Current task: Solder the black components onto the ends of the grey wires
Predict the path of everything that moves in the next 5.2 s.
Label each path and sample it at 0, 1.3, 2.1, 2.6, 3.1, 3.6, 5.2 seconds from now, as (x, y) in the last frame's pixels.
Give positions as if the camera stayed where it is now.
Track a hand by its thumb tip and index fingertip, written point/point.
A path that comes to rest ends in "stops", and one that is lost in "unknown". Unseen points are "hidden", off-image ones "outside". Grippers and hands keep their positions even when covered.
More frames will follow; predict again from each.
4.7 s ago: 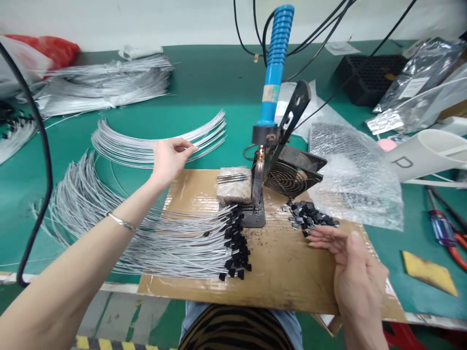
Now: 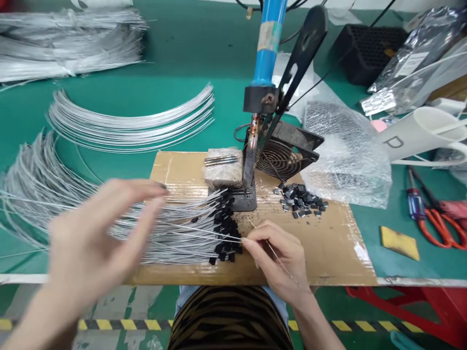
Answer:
pair of grey wires: (109, 217) (138, 209) (136, 209) (135, 210) (135, 211) stops
thin solder wire: (276, 255) (280, 250) (283, 246) stops
right hand: (246, 242)/(249, 253) (249, 226)/(239, 223) (246, 231)/(242, 238) (251, 229)/(244, 236) (250, 226)/(244, 230) (248, 228)/(241, 228) (253, 227)/(247, 231)

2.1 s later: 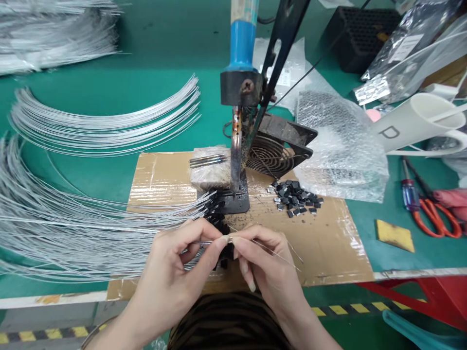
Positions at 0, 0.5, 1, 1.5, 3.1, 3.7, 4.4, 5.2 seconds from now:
pair of grey wires: (102, 227) (101, 229) (100, 231) (98, 234) (100, 234) (109, 230) (105, 230) (114, 226)
small black component: hidden hidden hidden hidden hidden (292, 212) (282, 216) (240, 231)
thin solder wire: (276, 254) (276, 253) (277, 256) (276, 257) (278, 254) (335, 260) (329, 256) (285, 252)
left hand: (224, 241)/(223, 256) (223, 238)/(224, 252) (223, 239)/(226, 248) (221, 235)/(222, 244) (224, 238)/(227, 244) (224, 233)/(225, 237) (221, 230)/(222, 236) (231, 231)/(232, 243)
right hand: (235, 239)/(231, 247) (240, 237)/(234, 244) (239, 234)/(233, 239) (237, 236)/(230, 236) (243, 235)/(236, 239) (293, 216)/(293, 212) (284, 217)/(285, 216) (242, 227)/(239, 225)

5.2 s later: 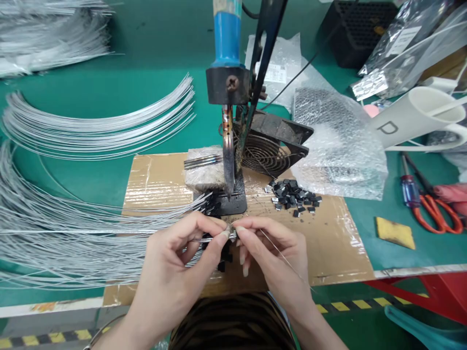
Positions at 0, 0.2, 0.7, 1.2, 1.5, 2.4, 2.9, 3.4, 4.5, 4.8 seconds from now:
pair of grey wires: (102, 233) (103, 233) (104, 227) (105, 214) (106, 207) (103, 202) (103, 202) (99, 203) stops
small black component: (235, 233) (235, 233) (238, 226) (234, 211) (232, 203) stops
thin solder wire: (282, 255) (282, 254) (265, 227) (276, 254) (273, 250) (275, 246) (274, 246) (273, 248) stops
left hand: (226, 234)/(227, 246) (226, 234)/(226, 245) (227, 226)/(226, 235) (225, 212)/(224, 217) (224, 205)/(223, 211) (223, 200)/(222, 205) (221, 200)/(221, 204) (222, 200)/(222, 206) stops
right hand: (238, 229)/(234, 228) (238, 230)/(234, 229) (270, 226)/(249, 204) (257, 224)/(258, 239) (246, 219)/(250, 232) (246, 216)/(252, 229) (244, 216)/(251, 229) (244, 218)/(247, 229) stops

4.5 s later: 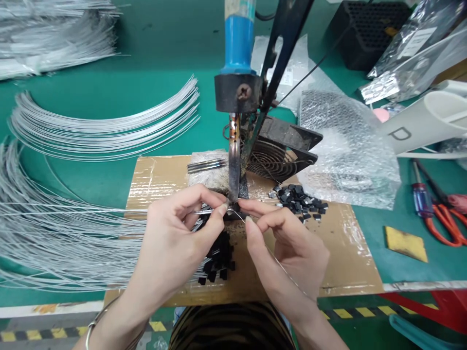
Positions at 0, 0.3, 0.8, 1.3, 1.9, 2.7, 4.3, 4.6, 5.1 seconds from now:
pair of grey wires: (102, 210) (102, 210) (98, 211) (100, 210) (97, 210) (97, 210) (83, 230) (62, 228) hidden
thin solder wire: (278, 262) (278, 262) (277, 263) (276, 265) (273, 264) (272, 267) hidden (342, 258) (350, 252)
left hand: (226, 209)/(227, 214) (226, 210)/(227, 216) (227, 210)/(228, 215) (226, 210)/(228, 216) (226, 210)/(227, 216) (226, 212)/(228, 218) (191, 234)/(198, 231) (193, 234)/(201, 231) (169, 137)/(162, 132)
right hand: (246, 227)/(251, 238) (246, 226)/(251, 238) (247, 225)/(250, 238) (246, 226)/(249, 238) (244, 229)/(246, 236) (245, 228)/(246, 234) (329, 210)/(332, 219) (311, 215)/(315, 225) (325, 216)/(326, 224)

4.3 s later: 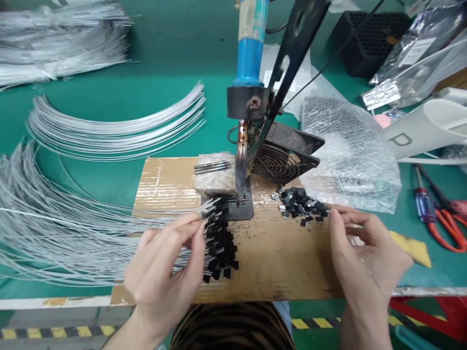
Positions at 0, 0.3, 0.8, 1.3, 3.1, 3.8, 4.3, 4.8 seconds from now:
pair of grey wires: (98, 225) (80, 222) hidden hidden hidden hidden hidden hidden
thin solder wire: hidden (344, 259) (352, 253) (353, 255) (332, 238) hidden hidden hidden
grey wire: hidden hidden (123, 157) hidden hidden (124, 248) (111, 285) hidden
left hand: (196, 232)/(204, 229) (199, 233)/(206, 229) (176, 139)/(169, 135) (148, 189)/(141, 200) unknown
right hand: (331, 212)/(334, 221) (313, 217)/(318, 227) (326, 217)/(327, 226) (328, 215)/(330, 220) (334, 230)/(319, 232) (323, 222)/(312, 230) (319, 222)/(309, 228) (323, 221)/(310, 230)

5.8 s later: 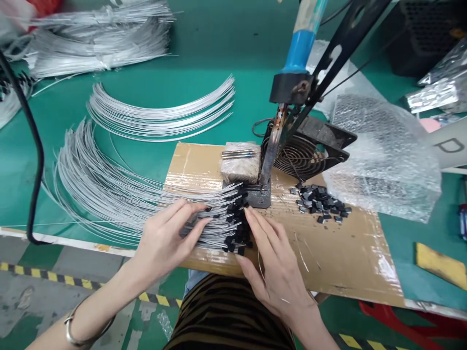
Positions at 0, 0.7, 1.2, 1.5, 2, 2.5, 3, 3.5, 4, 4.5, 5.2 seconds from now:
thin solder wire: (264, 280) (259, 266) (276, 257) (288, 263) (308, 276) (324, 276) (337, 277) (350, 277) (342, 274) (339, 273) (299, 260)
bundle of grey wires with black ends: (136, 208) (135, 208) (133, 210) (134, 208) (135, 213) (142, 220) stops
pair of grey wires: hidden hidden hidden hidden hidden hidden (154, 138) (138, 117) (156, 136) (147, 127) (141, 168)
left hand: (204, 218)/(206, 209) (214, 211)/(218, 208) (215, 204)/(218, 201) (239, 226)/(236, 186) (238, 239)/(243, 196) (189, 146)/(192, 146) (201, 123)/(197, 123) (178, 107)/(179, 113) (209, 126)/(204, 116) (198, 110)/(196, 107) (207, 218)/(197, 227)
right hand: (240, 255)/(247, 212) (236, 250)/(247, 207) (255, 243)/(263, 200) (284, 245)/(284, 205) (286, 242)/(281, 206) (335, 249)/(297, 224) (339, 235)/(298, 226) (333, 234)/(299, 227) (326, 234)/(295, 228) (322, 231)/(293, 229) (267, 242)/(260, 246)

